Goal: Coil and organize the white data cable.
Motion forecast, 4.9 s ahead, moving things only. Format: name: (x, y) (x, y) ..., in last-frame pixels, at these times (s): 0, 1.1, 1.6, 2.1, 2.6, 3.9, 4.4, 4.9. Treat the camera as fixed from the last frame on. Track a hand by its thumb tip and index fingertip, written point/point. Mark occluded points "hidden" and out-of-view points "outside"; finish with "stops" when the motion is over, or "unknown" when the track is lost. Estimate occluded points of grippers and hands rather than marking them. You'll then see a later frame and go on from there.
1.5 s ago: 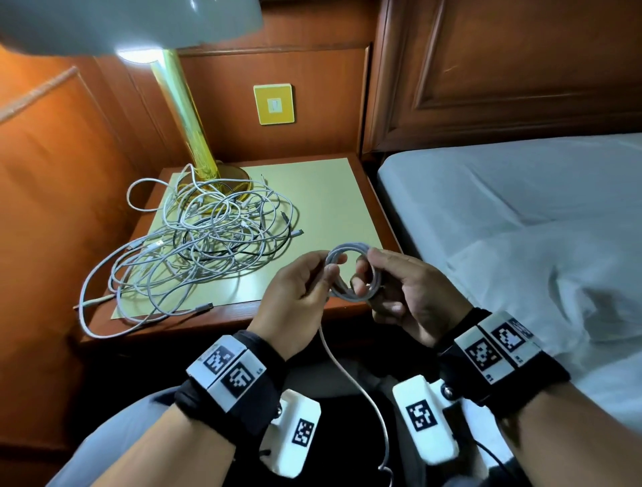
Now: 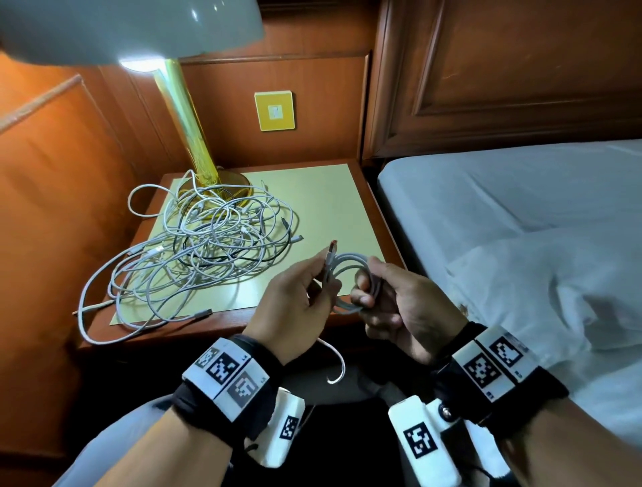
white data cable: (352, 280) (346, 294) (347, 305) (346, 314) (341, 310) (406, 228) (346, 285) (348, 291)
left hand: (334, 278)/(340, 266) (325, 283)/(335, 255) (338, 292)/(342, 241) (340, 290)/(338, 285) (342, 285)/(342, 277) (278, 266)/(297, 251) (335, 271)/(324, 262) (330, 268)/(339, 256)
right hand: (372, 256)/(365, 284) (354, 287)/(343, 249) (358, 296)/(348, 271) (350, 300)/(347, 311) (350, 278)/(357, 307) (435, 220)/(425, 237) (358, 269)/(356, 295) (363, 262)/(359, 292)

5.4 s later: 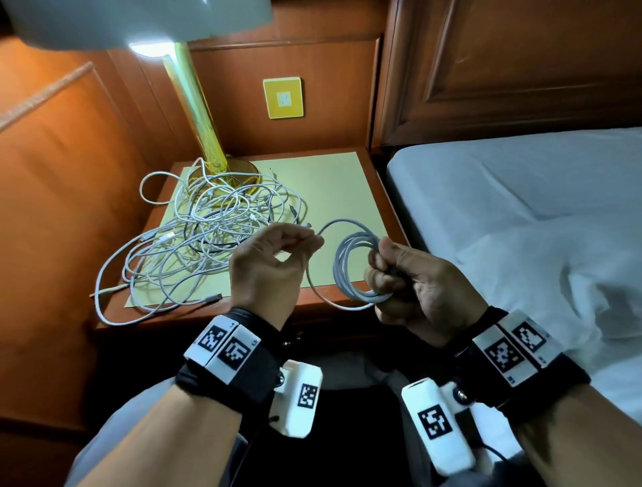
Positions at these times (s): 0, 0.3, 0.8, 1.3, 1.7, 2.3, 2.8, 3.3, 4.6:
white data cable: (354, 266) (355, 258) (354, 256) (356, 253) (367, 253) (387, 236) (360, 246) (349, 255) (361, 230)
left hand: (321, 242)/(315, 236) (328, 244)/(337, 246) (345, 263)/(336, 243) (357, 268)/(336, 239) (351, 244)/(335, 246) (334, 287)/(368, 291) (343, 252)/(350, 250) (328, 249)/(336, 240) (338, 243)/(352, 244)
right hand: (386, 237)/(390, 266) (375, 233)/(379, 263) (366, 238)/(360, 262) (372, 234)/(365, 263) (386, 228)/(379, 254) (408, 216)/(401, 239) (383, 228)/(373, 251) (362, 246)/(361, 261) (359, 246)/(358, 255)

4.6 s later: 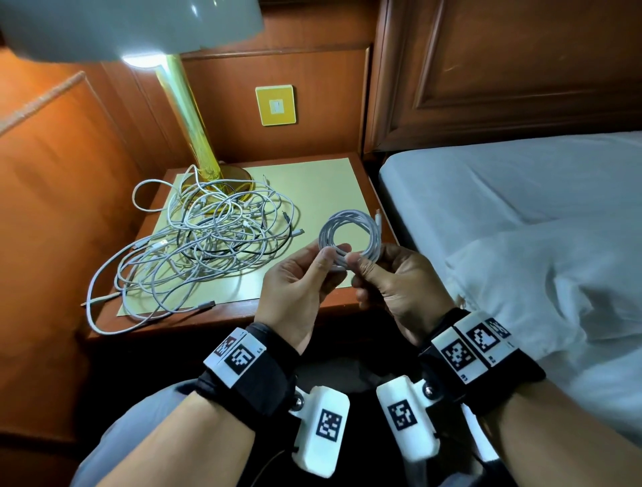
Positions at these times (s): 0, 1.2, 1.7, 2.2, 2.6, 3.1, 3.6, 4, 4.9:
white data cable: (350, 238) (349, 250) (336, 254) (343, 261) (345, 264) (350, 258) (367, 262) (366, 264) (361, 251)
left hand: (328, 251)/(342, 253) (327, 251)/(328, 229) (319, 243)/(327, 255) (325, 246)/(340, 249) (329, 251)/(332, 262) (339, 242)/(337, 245) (351, 265)/(338, 252) (373, 282)/(342, 238) (335, 237)/(334, 221)
right hand: (348, 254)/(348, 263) (337, 269)/(352, 252) (337, 270)/(352, 240) (348, 272)/(352, 272) (361, 248)/(362, 249) (364, 259)/(363, 260) (377, 261)/(379, 273) (372, 263)/(379, 272) (370, 247)/(372, 252)

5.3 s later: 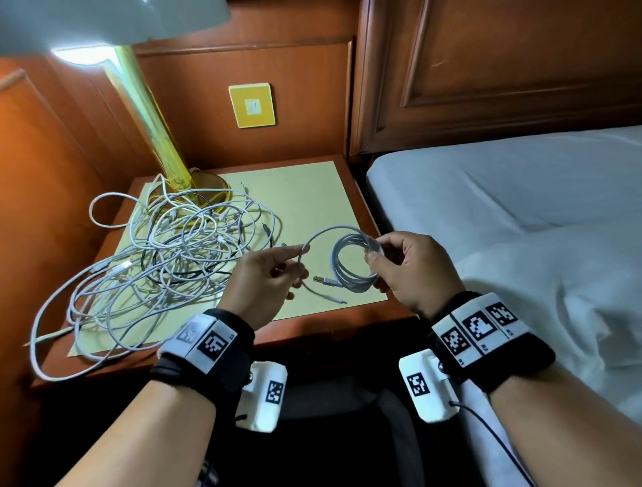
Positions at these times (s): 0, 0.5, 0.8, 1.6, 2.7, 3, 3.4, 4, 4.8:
white data cable: (352, 262) (347, 263) (347, 257) (340, 254) (335, 251) (343, 257) (341, 259) (331, 264) (343, 276)
left hand: (297, 265)/(308, 248) (320, 274)/(317, 275) (327, 270)/(334, 276) (334, 264)/(341, 274) (336, 263)/(340, 270) (341, 265)/(338, 272) (328, 251)/(332, 247) (317, 244)/(320, 253) (332, 250)/(334, 257)
right hand: (366, 251)/(368, 255) (364, 256)/(369, 263) (360, 254)/(367, 262) (350, 250)/(360, 254) (359, 255)/(344, 256) (350, 253)/(355, 239) (353, 250)/(350, 229) (349, 238)/(363, 246) (359, 246)/(352, 266)

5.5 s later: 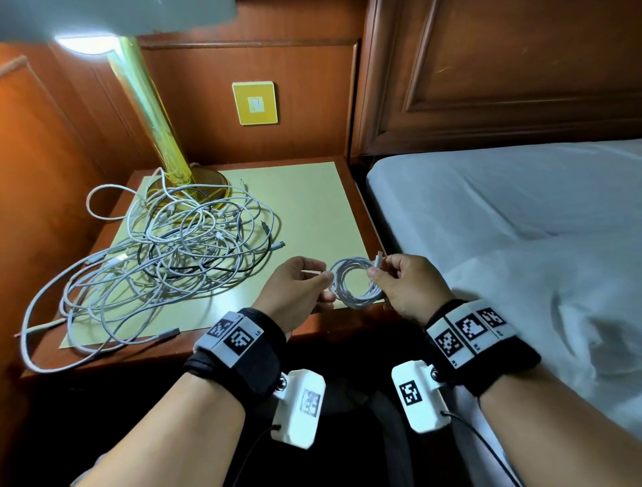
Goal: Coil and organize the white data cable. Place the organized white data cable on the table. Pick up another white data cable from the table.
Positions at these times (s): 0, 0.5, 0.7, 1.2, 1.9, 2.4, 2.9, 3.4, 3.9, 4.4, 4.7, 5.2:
second white data cable: hidden hidden hidden hidden hidden (121, 320) (143, 295) (143, 298) (99, 302) (106, 291) (116, 271) (149, 261)
left hand: (330, 270)/(327, 270) (326, 279)/(322, 279) (312, 280)/(312, 285) (245, 294)/(246, 295) (93, 345)/(95, 347) (116, 313)/(107, 311) (124, 328)/(125, 336) (107, 320)/(129, 327) (59, 281)/(92, 281) (34, 281)/(37, 269) (55, 285)/(57, 271) (43, 281)/(56, 273)
right hand: (367, 267)/(373, 281) (368, 272)/(373, 281) (367, 270)/(373, 272) (374, 266)/(382, 254) (149, 306)/(151, 298) (128, 309)/(138, 305) (141, 243)/(150, 269) (168, 258)/(155, 253) (144, 286)/(112, 297) (140, 274)/(167, 260) (202, 232)/(210, 193) (234, 227)/(245, 248)

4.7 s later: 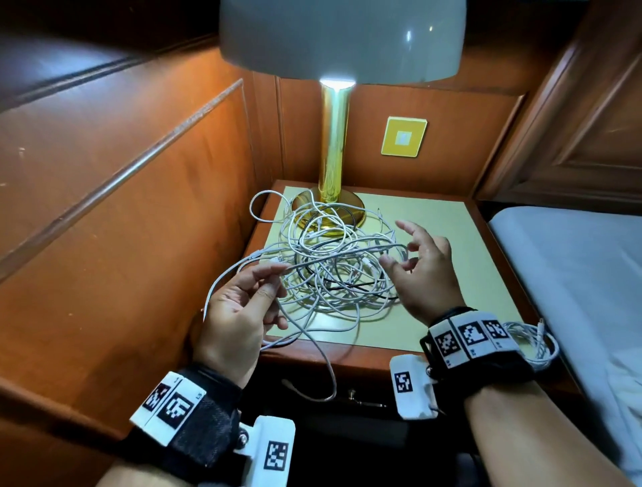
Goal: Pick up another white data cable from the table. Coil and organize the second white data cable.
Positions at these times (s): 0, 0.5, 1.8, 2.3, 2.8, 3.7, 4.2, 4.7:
second white data cable: (316, 276) (339, 272) (291, 268) (249, 288) (341, 387) (636, 351) (590, 397) (558, 405)
left hand: (276, 279)/(290, 269) (265, 273)/(277, 269) (232, 239)/(243, 220) unknown
right hand: (383, 255)/(396, 220) (412, 256)/(413, 278) (342, 312)/(339, 290) (305, 316)/(305, 303) (515, 401)/(498, 417) outside (591, 362)/(568, 379) (574, 360)/(553, 387)

